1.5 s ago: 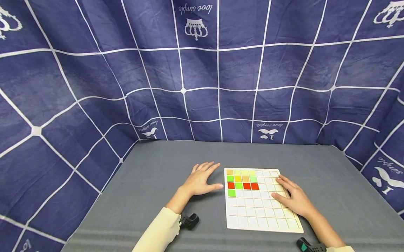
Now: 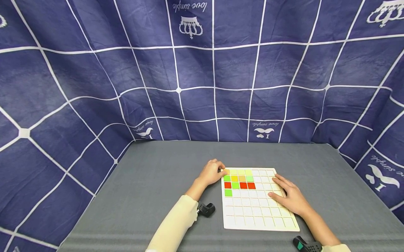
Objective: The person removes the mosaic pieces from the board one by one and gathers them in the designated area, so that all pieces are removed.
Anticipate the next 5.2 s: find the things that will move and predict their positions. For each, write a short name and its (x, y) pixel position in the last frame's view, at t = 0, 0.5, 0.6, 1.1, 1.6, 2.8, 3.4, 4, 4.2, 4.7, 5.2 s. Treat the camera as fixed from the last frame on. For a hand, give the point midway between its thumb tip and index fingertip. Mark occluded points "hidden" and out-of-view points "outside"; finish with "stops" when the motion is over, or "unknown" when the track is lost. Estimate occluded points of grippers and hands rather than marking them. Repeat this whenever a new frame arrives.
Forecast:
orange square mosaic tile: (227, 172) (227, 172) (227, 172) (227, 171) (227, 171) (221, 170) (216, 170) stops
left hand: (224, 173) (224, 173) (224, 174) (225, 173) (225, 172) (218, 169) (213, 170) (212, 171) (212, 171) (212, 171) (216, 169)

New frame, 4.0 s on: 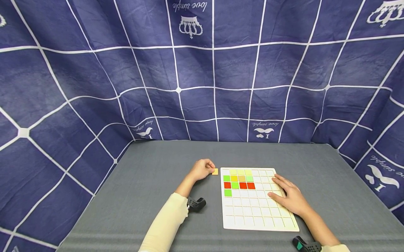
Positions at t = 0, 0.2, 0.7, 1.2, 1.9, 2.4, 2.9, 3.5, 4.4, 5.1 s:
yellow square mosaic tile: (234, 172) (234, 172) (234, 172) (234, 172) (234, 172) (234, 172) (234, 172) (234, 171) (230, 171) (222, 171)
left hand: (212, 171) (212, 171) (212, 171) (216, 169) (225, 169) (230, 170) (233, 174) (233, 171) (227, 169) (220, 169)

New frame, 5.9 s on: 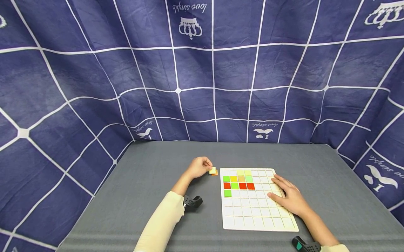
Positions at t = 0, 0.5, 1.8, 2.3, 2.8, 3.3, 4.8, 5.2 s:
left hand: (209, 169) (204, 170) (202, 171) (202, 171) (207, 170) (214, 170) (233, 168) (237, 170)

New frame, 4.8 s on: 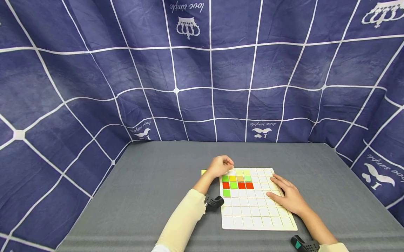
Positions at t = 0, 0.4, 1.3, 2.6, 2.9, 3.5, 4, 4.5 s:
yellow square mosaic tile: (239, 172) (239, 172) (239, 172) (237, 171) (234, 171) (228, 172) (222, 172) (215, 172)
left hand: (232, 168) (236, 170) (239, 174) (236, 171) (232, 171) (227, 172) (220, 171) (213, 172)

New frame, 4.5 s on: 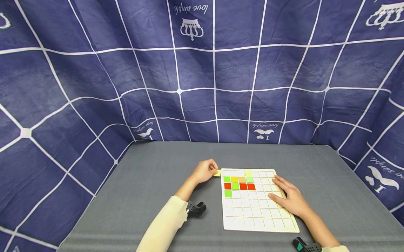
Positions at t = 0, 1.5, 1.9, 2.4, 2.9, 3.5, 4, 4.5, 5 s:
yellow square mosaic tile: (217, 173) (201, 172) (198, 172) stops
left hand: (215, 172) (197, 171) (195, 172) (194, 172) (194, 171) (201, 169) (210, 169) (215, 170) (223, 170)

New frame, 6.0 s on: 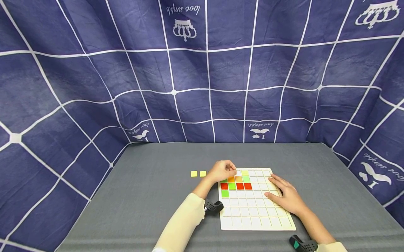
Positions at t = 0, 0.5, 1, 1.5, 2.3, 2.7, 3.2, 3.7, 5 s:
yellow square mosaic tile: (245, 173) (245, 173) (245, 173) (245, 172) (245, 172) (241, 172) (234, 172) (229, 173) (212, 170)
left hand: (235, 173) (240, 173) (243, 173) (244, 175) (243, 174) (239, 174) (233, 173) (227, 171) (208, 169)

